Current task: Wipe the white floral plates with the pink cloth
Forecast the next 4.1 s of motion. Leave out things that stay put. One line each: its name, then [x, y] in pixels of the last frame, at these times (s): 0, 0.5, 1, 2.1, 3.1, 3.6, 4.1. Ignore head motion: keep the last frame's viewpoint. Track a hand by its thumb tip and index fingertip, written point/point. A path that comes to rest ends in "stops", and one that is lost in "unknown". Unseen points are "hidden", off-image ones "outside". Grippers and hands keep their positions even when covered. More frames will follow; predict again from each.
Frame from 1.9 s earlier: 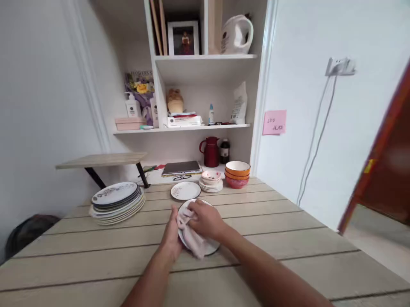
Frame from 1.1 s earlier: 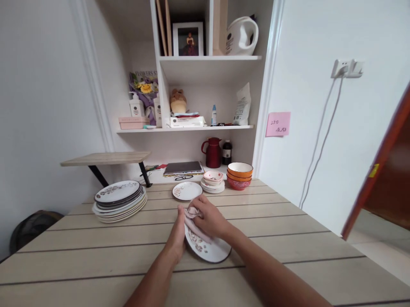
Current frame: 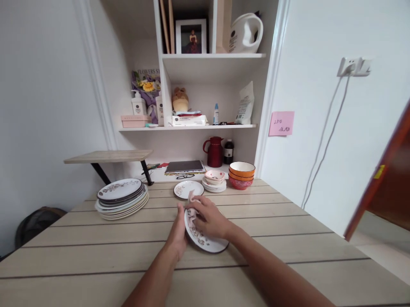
white floral plate with dark rim: [206, 229] [205, 226] [207, 224] [205, 219] [201, 219] [198, 219] [216, 201]
pink cloth: [193, 203] [217, 238] [204, 206] [204, 200] [205, 203] [211, 201] [228, 192]
left hand: [183, 204]/[198, 205] [187, 204]/[200, 208] [188, 204]/[197, 204] [189, 205]/[193, 203] [192, 209]/[190, 204] [187, 206]/[192, 204] [175, 213]/[168, 195]
right hand: [197, 223]/[187, 210] [223, 244]/[217, 245] [203, 207]/[199, 199] [203, 208]/[196, 202] [217, 210]/[211, 188] [211, 214]/[205, 201] [230, 200]/[229, 190]

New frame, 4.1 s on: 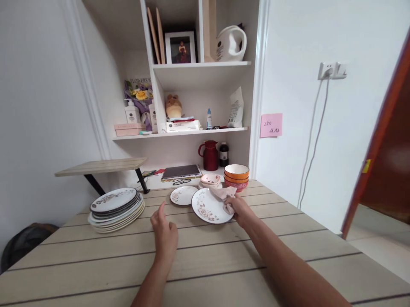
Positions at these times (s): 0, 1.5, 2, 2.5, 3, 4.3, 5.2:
white floral plate with dark rim: [213, 206] [199, 218] [200, 218] [199, 218] [198, 218] [197, 229] [194, 230]
pink cloth: [224, 195] [209, 197] [212, 193] [182, 217] [217, 193] [190, 220] [185, 235]
left hand: [172, 221]/[164, 203] [200, 223]/[198, 212] [201, 225]/[200, 215] unknown
right hand: [225, 204]/[225, 194] [213, 198]/[212, 187] [209, 194]/[208, 191] [181, 220]/[175, 217] [217, 196]/[217, 185] [198, 222]/[187, 218] [191, 235]/[179, 240]

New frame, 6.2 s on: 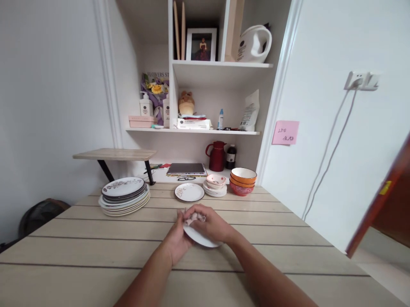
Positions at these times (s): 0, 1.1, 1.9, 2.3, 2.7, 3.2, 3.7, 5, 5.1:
white floral plate with dark rim: [202, 230] [199, 221] [203, 209] [227, 236] [215, 221] [203, 211] stops
pink cloth: [194, 218] [211, 218] [237, 204] [246, 190] [211, 215] [198, 210] [187, 210] [199, 214] [199, 216]
left hand: [183, 209]/[199, 210] [184, 210]/[194, 211] [205, 224]/[205, 215] [219, 242]/[228, 237] [211, 229]/[212, 222] [194, 225]/[197, 210] [176, 204]/[182, 201] [180, 215]/[176, 200] [176, 210]/[172, 200]
right hand: [196, 225]/[187, 219] [215, 225]/[204, 219] [236, 196]/[238, 193] [248, 186]/[252, 181] [228, 192]/[226, 186] [209, 205]/[202, 204] [210, 211]/[208, 208] [212, 211]/[210, 200] [212, 213]/[210, 199]

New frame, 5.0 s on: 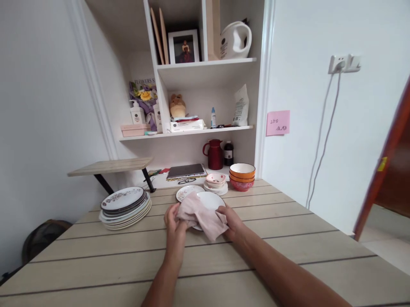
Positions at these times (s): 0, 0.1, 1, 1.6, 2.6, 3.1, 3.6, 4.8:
white floral plate with dark rim: [206, 211] [205, 211] [200, 217] [199, 219] [199, 221] [199, 221] [199, 221] [202, 219]
pink cloth: [202, 217] [202, 218] [167, 200] [205, 225] [189, 221] [174, 222] [170, 219] [193, 224]
left hand: [183, 220]/[177, 206] [178, 216]/[173, 206] [154, 182]/[153, 184] [188, 196]/[186, 197] [185, 212]/[186, 212] [169, 212]/[164, 204] [168, 233]/[171, 226] [174, 234]/[195, 220]

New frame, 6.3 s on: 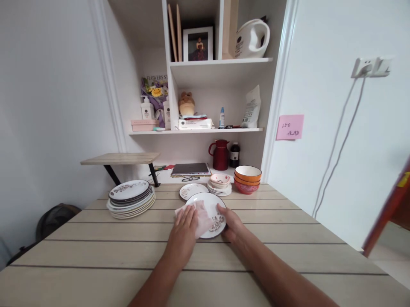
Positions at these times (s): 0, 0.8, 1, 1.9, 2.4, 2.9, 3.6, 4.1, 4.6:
white floral plate with dark rim: [206, 215] [193, 219] [191, 231] [197, 222] [192, 227] [201, 217] [202, 217] [195, 225] [195, 225]
pink cloth: [195, 217] [203, 225] [191, 217] [190, 216] [197, 223] [199, 220] [199, 221] [188, 216] [200, 225]
left hand: [191, 228]/[200, 213] [206, 236]/[210, 216] [193, 221]/[196, 204] [190, 220]/[192, 209] [199, 227]/[203, 210] [198, 228]/[201, 213] [196, 228]/[200, 215] [192, 223]/[192, 210] [201, 233]/[207, 218]
right hand: [215, 206]/[210, 205] [206, 206]/[199, 209] [203, 210]/[195, 212] [208, 210]/[202, 212] [203, 212]/[198, 211] [211, 210]/[205, 211] [211, 210]/[207, 210] [205, 212]/[202, 210] [205, 212]/[203, 209]

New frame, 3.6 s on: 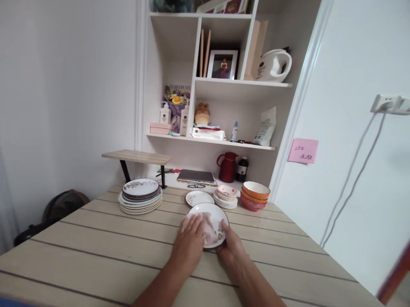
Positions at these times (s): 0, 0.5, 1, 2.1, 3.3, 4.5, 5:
white floral plate with dark rim: [207, 225] [201, 231] [200, 231] [203, 231] [198, 242] [202, 230] [202, 233]
pink cloth: [205, 228] [194, 221] [206, 232] [198, 223] [204, 226] [210, 232] [199, 224]
left hand: [201, 235]/[206, 222] [197, 229]/[199, 216] [206, 241]/[213, 226] [200, 236]/[200, 219] [204, 236]/[210, 229] [203, 242]/[215, 230] [196, 233]/[201, 221]
right hand: [218, 219]/[213, 219] [212, 220]/[209, 217] [212, 220]/[209, 217] [213, 220]/[210, 219] [210, 220]/[203, 223] [215, 220]/[209, 219] [215, 219]/[209, 219]

